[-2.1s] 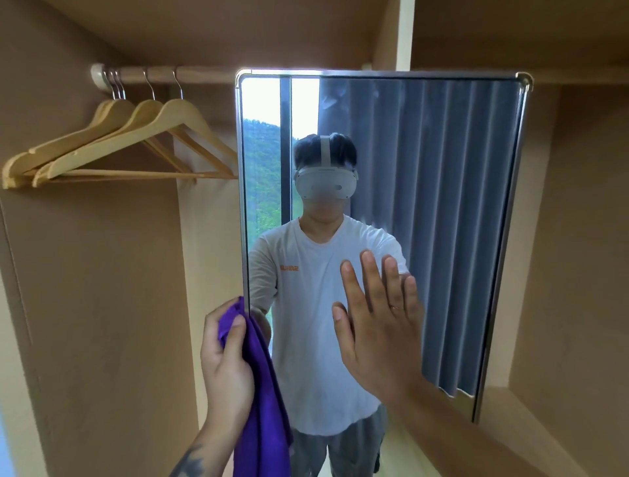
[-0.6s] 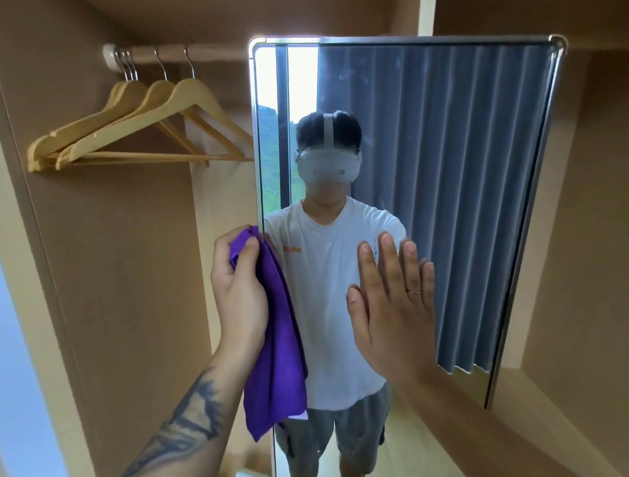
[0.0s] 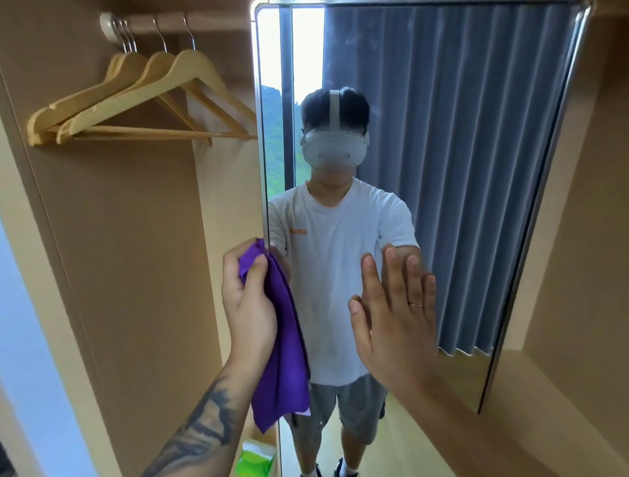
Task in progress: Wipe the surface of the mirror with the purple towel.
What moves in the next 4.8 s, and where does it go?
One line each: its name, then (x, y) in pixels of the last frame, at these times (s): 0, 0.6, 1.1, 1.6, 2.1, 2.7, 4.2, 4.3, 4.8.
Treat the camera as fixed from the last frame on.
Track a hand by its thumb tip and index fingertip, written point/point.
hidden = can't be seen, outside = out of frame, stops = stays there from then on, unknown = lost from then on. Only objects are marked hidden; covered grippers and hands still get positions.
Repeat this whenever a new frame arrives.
purple towel: (279, 339) (283, 343) (287, 362) (290, 393) (291, 392) (294, 400) (284, 374) (289, 410) (290, 413)
left hand: (258, 259)/(261, 245) (258, 260)/(265, 255) (257, 282)/(270, 277) (260, 323)/(273, 314) (260, 323)/(273, 315) (266, 333)/(270, 320) (256, 328)/(266, 310) (263, 355)/(274, 335) (266, 361)/(274, 342)
right hand: (361, 299)/(377, 256) (360, 298)/(377, 256) (360, 298)/(376, 256) (360, 299)/(376, 257) (359, 300)/(376, 259) (358, 319)/(374, 281) (341, 359)/(363, 319) stops

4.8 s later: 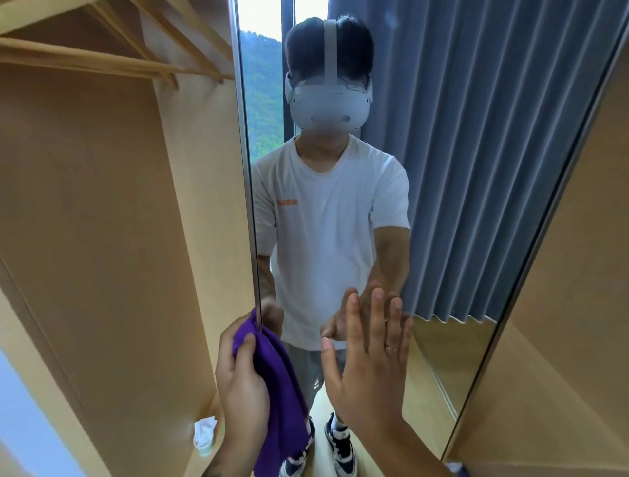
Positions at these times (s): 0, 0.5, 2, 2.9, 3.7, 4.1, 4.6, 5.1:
purple towel: (279, 393) (273, 380) (272, 400) (285, 447) (278, 433) (278, 449) (273, 448) (268, 425)
left hand: (250, 338)/(259, 317) (246, 325)/(250, 302) (248, 349)/(256, 329) (255, 395)/(265, 385) (253, 384)/(268, 382) (259, 388)/(265, 382) (260, 401)/(259, 385) (258, 385)/(262, 390)
right hand: (330, 336)/(359, 293) (327, 339)/(359, 295) (340, 360)/(352, 313) (329, 391)/(346, 347) (314, 387)/(350, 342) (314, 393)/(351, 348) (322, 403)/(349, 371) (326, 415)/(345, 386)

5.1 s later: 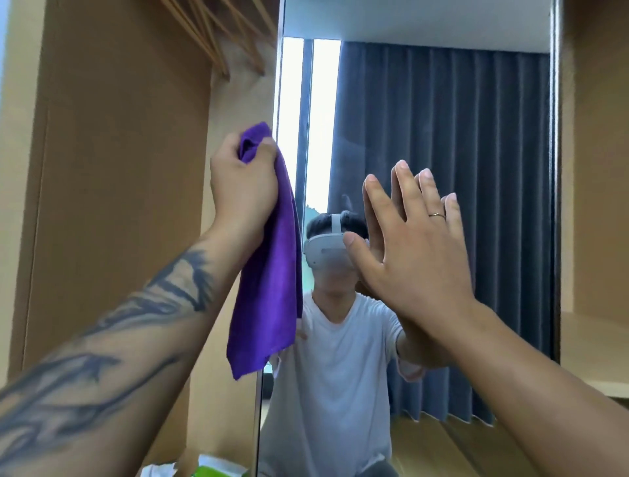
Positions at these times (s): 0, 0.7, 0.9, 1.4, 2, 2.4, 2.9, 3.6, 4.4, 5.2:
purple towel: (269, 258) (270, 320) (271, 378) (273, 387) (275, 393) (271, 340) (273, 337) (271, 414) (270, 415) (276, 413)
left hand: (268, 143)/(273, 141) (266, 199)/(266, 185) (262, 268)/(261, 245) (264, 274)/(263, 253) (266, 286)/(266, 266) (267, 230)/(267, 216) (268, 221)/(268, 209) (265, 305)/(262, 284) (266, 305)/(264, 288) (269, 300)/(264, 283)
right hand: (353, 232)/(377, 177) (356, 241)/(378, 189) (359, 247)/(380, 194) (361, 254)/(382, 203) (360, 254)/(380, 204) (360, 256)/(380, 207) (357, 267)/(379, 220) (358, 268)/(380, 222) (358, 272)/(379, 226) (357, 284)/(380, 236)

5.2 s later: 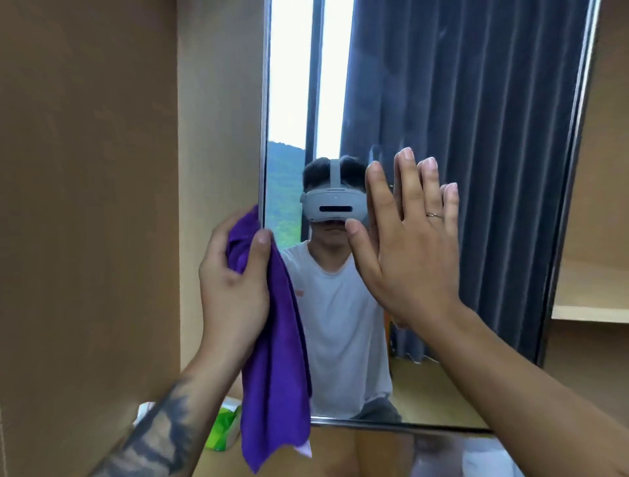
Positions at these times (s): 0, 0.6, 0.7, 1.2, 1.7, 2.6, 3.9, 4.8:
purple towel: (275, 344) (272, 390) (270, 383) (267, 423) (270, 439) (268, 438) outside outside
left hand: (263, 231)/(256, 214) (262, 289)/(259, 269) (262, 276)/(259, 259) (260, 347)/(254, 321) (256, 355)/(252, 331) (253, 349)/(250, 327) (268, 471)/(265, 446) outside
right hand: (359, 215)/(386, 161) (361, 218)/(389, 165) (360, 217)/(387, 166) (361, 242)/(387, 189) (362, 293)/(388, 244) (360, 303)/(388, 257) (354, 327)/(380, 276) outside

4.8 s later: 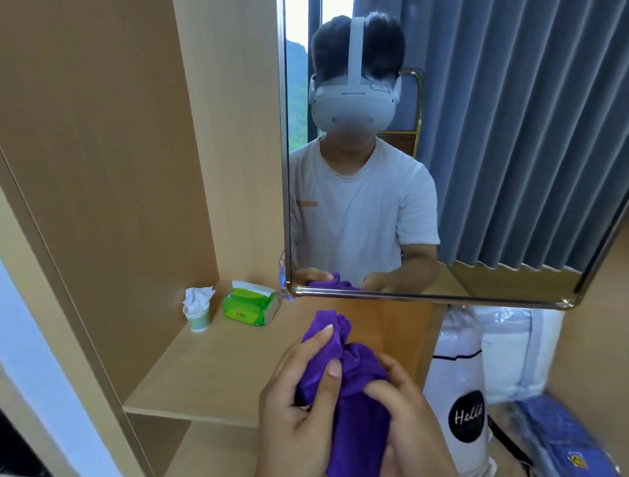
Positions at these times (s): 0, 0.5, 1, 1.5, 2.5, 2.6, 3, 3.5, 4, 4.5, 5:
purple towel: (349, 388) (356, 383) (389, 384) (333, 371) (306, 375) (331, 381) (372, 388) (451, 401) (485, 396) (487, 395) (497, 396)
left hand: (342, 367)/(342, 332) (359, 357)/(352, 315) (279, 247)/(270, 219) (290, 218)/(277, 179) (288, 224)/(279, 185) (290, 226)/(279, 186) (290, 224)/(280, 182) (286, 226)/(278, 182) (289, 227)/(282, 183) (303, 230)/(305, 198) (299, 236)/(295, 192)
right hand: (346, 394)/(346, 360) (345, 335)/(355, 308) (394, 328)/(392, 311) (330, 308)/(333, 295) (302, 309)/(306, 292) (324, 311)/(330, 299) (370, 314)/(371, 307) (459, 322)/(453, 319) (490, 317)/(487, 310) (488, 320)/(484, 310) (506, 324)/(503, 313)

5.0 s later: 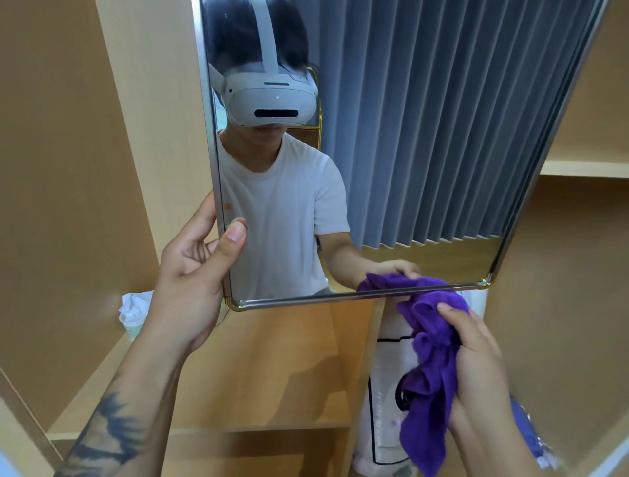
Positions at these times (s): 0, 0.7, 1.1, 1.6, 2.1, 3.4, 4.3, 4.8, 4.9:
purple towel: (429, 369) (441, 373) (410, 376) (343, 373) (383, 377) (375, 371) (255, 381) (401, 372) (440, 372)
left hand: (239, 230)/(235, 186) (243, 229)/(255, 209) (243, 220)/(209, 173) (229, 216)/(221, 179) (226, 218)/(212, 180) (230, 223)/(212, 180) (225, 225)/(207, 176) (228, 220)/(212, 176) (232, 222)/(205, 176)
right hand: (436, 304)/(434, 294) (441, 306)/(452, 297) (415, 310)/(426, 303) (352, 309)/(368, 309) (393, 312)/(405, 313) (379, 311)/(393, 310) (258, 318)/(277, 320) (406, 310)/(423, 313) (446, 309)/(465, 314)

